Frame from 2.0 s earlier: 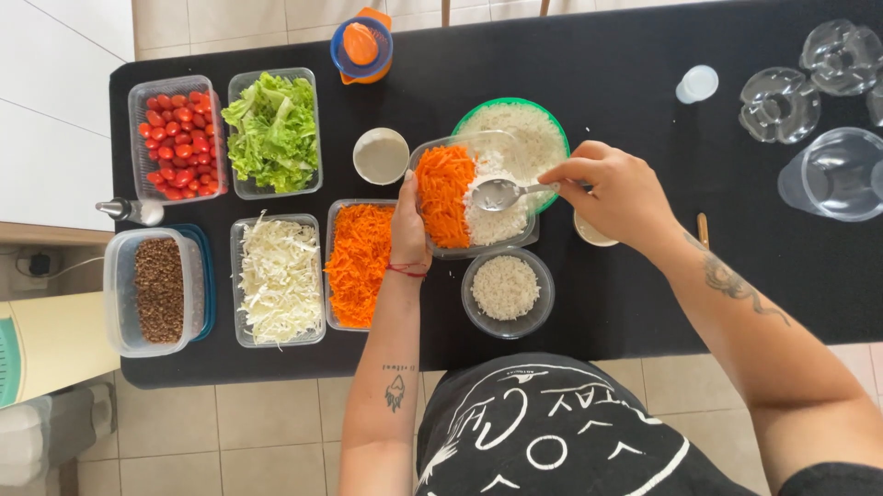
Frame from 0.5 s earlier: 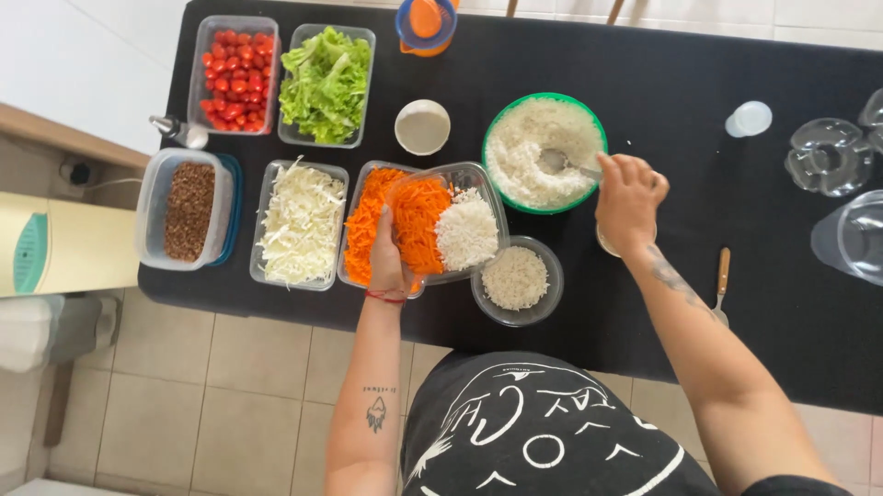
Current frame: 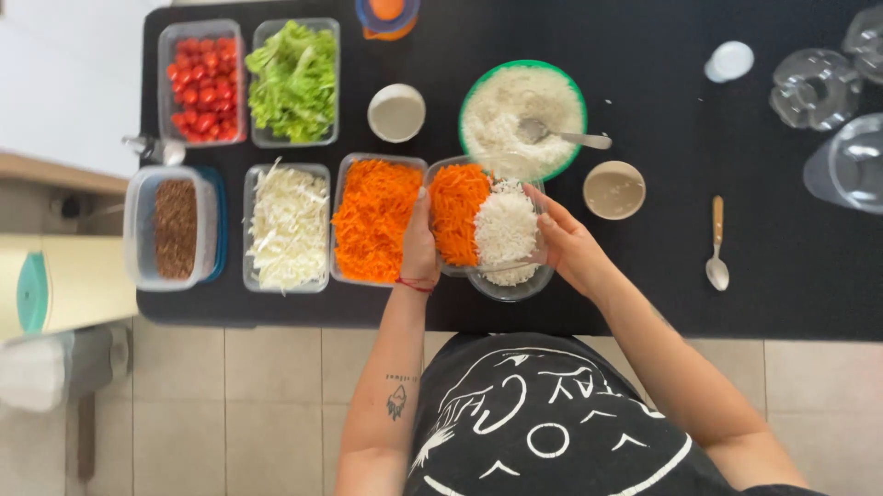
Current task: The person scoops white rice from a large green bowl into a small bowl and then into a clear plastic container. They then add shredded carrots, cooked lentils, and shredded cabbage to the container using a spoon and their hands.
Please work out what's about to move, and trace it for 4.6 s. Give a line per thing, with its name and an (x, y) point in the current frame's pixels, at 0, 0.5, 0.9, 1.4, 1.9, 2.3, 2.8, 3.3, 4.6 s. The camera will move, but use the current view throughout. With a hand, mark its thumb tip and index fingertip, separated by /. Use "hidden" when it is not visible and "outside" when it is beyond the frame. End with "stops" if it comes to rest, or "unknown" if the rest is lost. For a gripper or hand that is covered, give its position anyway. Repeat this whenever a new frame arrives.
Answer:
clear square meal container with carrots and rice: (484, 216) (638, 274) (636, 275) (638, 275) (648, 279) (650, 345) outside outside outside
wooden-handled spoon: (717, 244) (717, 244) (717, 244) (713, 240) (684, 278) (716, 304) (382, 376) (143, 322) outside
left hand: (426, 185)/(443, 175) (590, 229)/(585, 230) (598, 243)/(572, 245) (588, 261)/(588, 283) (584, 283)/(576, 285) (560, 315)/(548, 288) outside/(241, 470) outside/(104, 495) outside
right hand: (540, 217)/(528, 188) (672, 289)/(668, 268) (663, 271)/(657, 266) (714, 231)/(741, 211) (663, 274)/(680, 270) (674, 303)/(710, 301) (379, 362)/(370, 368) (181, 357)/(160, 341) outside

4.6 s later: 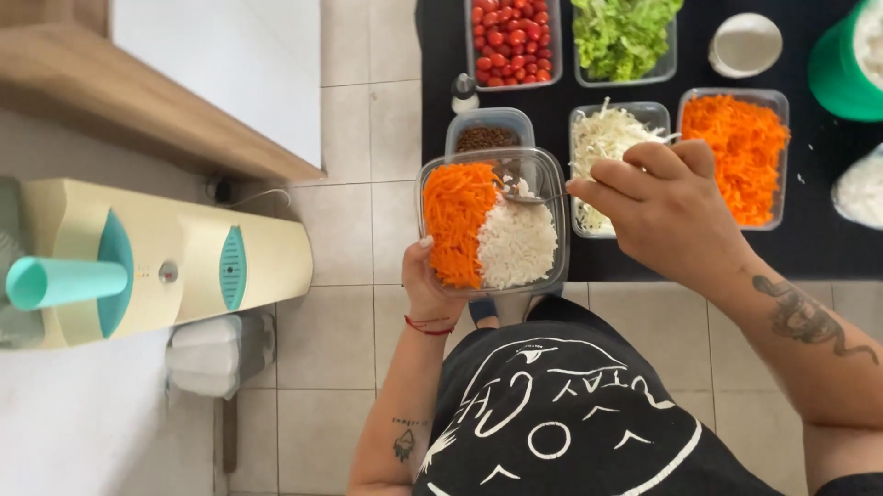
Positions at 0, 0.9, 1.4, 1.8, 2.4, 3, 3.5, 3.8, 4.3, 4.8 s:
clear square meal container with carrots and rice: (493, 222) (475, 218) (377, 216) (385, 202) (381, 171) (435, 171) (427, 176) (389, 195) (395, 191) (443, 183)
wooden-handled spoon: (582, 168) (587, 177) (584, 179) (527, 119) (516, 180) (532, 144) (521, 116) (512, 162) (505, 184) (530, 155)
left hand: (431, 239)/(461, 214) (426, 231)/(459, 207) (328, 242)/(346, 213) (337, 232)/(353, 211) (344, 201)/(353, 179) (401, 185)/(414, 158) (392, 193)/(406, 166) (356, 217)/(368, 193) (363, 212)/(376, 186) (407, 195)/(425, 170)
right hand: (616, 179)/(578, 186) (618, 178)/(606, 162) (598, 188)/(594, 176) (535, 128)/(523, 117) (526, 187)/(520, 184) (547, 154)/(543, 142) (552, 132)/(536, 124) (525, 170)/(515, 169) (518, 190)/(512, 187) (544, 164)/(537, 154)

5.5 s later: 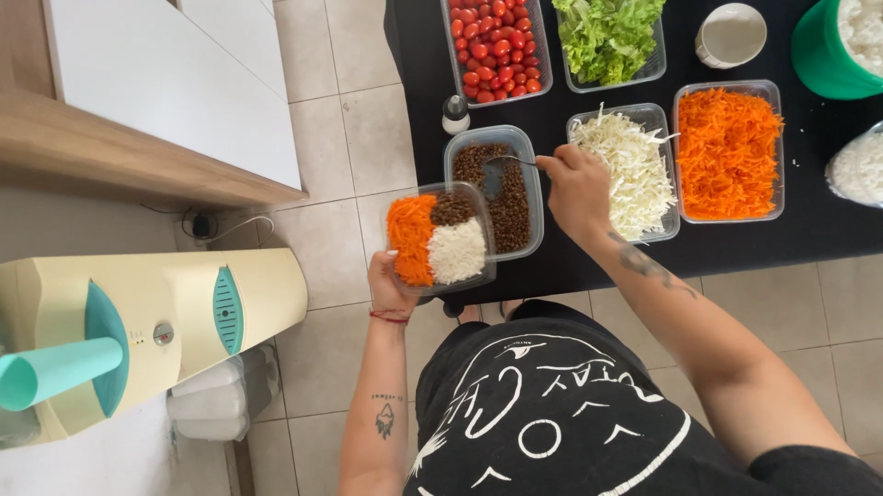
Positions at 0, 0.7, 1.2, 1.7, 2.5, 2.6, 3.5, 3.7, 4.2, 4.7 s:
clear square meal container with carrots and rice: (439, 238) (409, 250) (427, 239) (456, 226) (423, 236) (417, 240) (434, 230) (455, 222) (467, 216) (429, 233)
wooden-handled spoon: (534, 163) (518, 221) (536, 199) (511, 193) (527, 173) (524, 191) (550, 186) (546, 171) (521, 190) (535, 162)
left hand: (396, 250)/(408, 214) (368, 268)/(379, 238) (385, 252)/(399, 222) (410, 235)/(425, 199) (378, 251)/(394, 221) (373, 255)/(390, 224) (387, 238)/(408, 211) (410, 230)/(427, 198) (416, 226)/(435, 192) (383, 246)/(394, 211)
right hand: (551, 167)/(536, 165) (529, 223)/(516, 219) (549, 207)/(541, 194) (536, 194)/(510, 188) (545, 184)/(531, 178) (543, 200)/(530, 196) (564, 194)/(555, 180) (563, 179)/(555, 163) (553, 197)/(527, 190) (552, 166)/(541, 159)

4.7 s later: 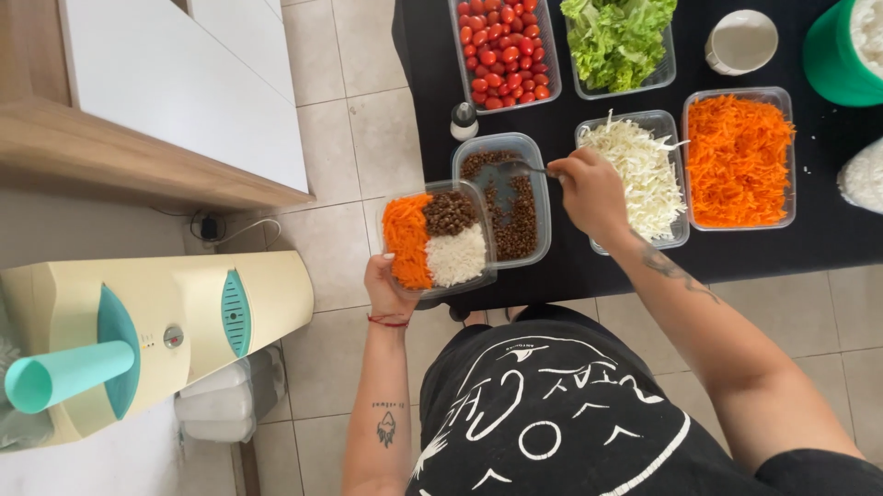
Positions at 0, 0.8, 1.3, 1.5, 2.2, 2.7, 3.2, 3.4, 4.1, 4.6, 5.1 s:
clear square meal container with carrots and rice: (437, 240) (412, 242) (425, 232) (437, 231) (464, 232) (468, 229) (471, 228) (471, 230) (467, 230) stops
wooden-handled spoon: (544, 169) (520, 228) (546, 209) (561, 206) (530, 188) (527, 186) (531, 203) (528, 202) (529, 201) (528, 202) (522, 196)
left hand: (392, 253)/(403, 218) (369, 261)/(385, 229) (383, 252)/(398, 224) (394, 247)/(410, 219) (419, 239)/(437, 204) (420, 245)/(438, 209) (420, 239)/(437, 202) (422, 241)/(439, 203) (418, 239)/(431, 200) stops
right hand: (561, 174)/(550, 167) (532, 227)/(523, 224) (562, 215)/(552, 206) (572, 213)/(564, 202) (550, 194)/(539, 180) (563, 189)/(536, 186) (563, 202)/(548, 190) (556, 201)/(543, 190) (555, 200)/(541, 193) (555, 201)/(541, 192) (547, 197)/(536, 187)

